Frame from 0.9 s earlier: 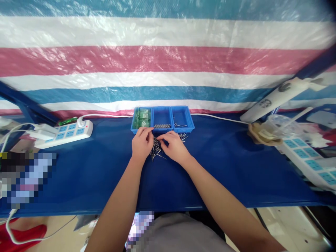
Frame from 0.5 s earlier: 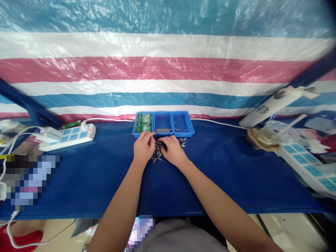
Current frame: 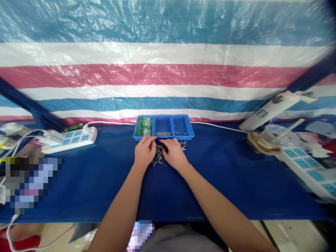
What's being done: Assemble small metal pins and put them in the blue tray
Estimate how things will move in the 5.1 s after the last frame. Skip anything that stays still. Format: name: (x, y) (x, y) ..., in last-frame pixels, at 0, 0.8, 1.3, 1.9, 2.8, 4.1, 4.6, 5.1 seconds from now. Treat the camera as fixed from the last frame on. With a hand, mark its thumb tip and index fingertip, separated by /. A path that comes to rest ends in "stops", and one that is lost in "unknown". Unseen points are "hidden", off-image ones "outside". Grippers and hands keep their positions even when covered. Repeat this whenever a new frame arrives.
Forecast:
left hand: (153, 141)/(157, 137) (154, 142)/(158, 139) (154, 142)/(159, 139) (155, 142)/(159, 139) (160, 147)/(162, 142) (159, 144)/(160, 144) (159, 144)/(161, 140) (159, 145)/(161, 139)
right hand: (164, 148)/(158, 142) (164, 149)/(157, 144) (165, 147)/(157, 143) (163, 149)/(157, 146) (163, 142)/(165, 140) (161, 145)/(160, 141) stops

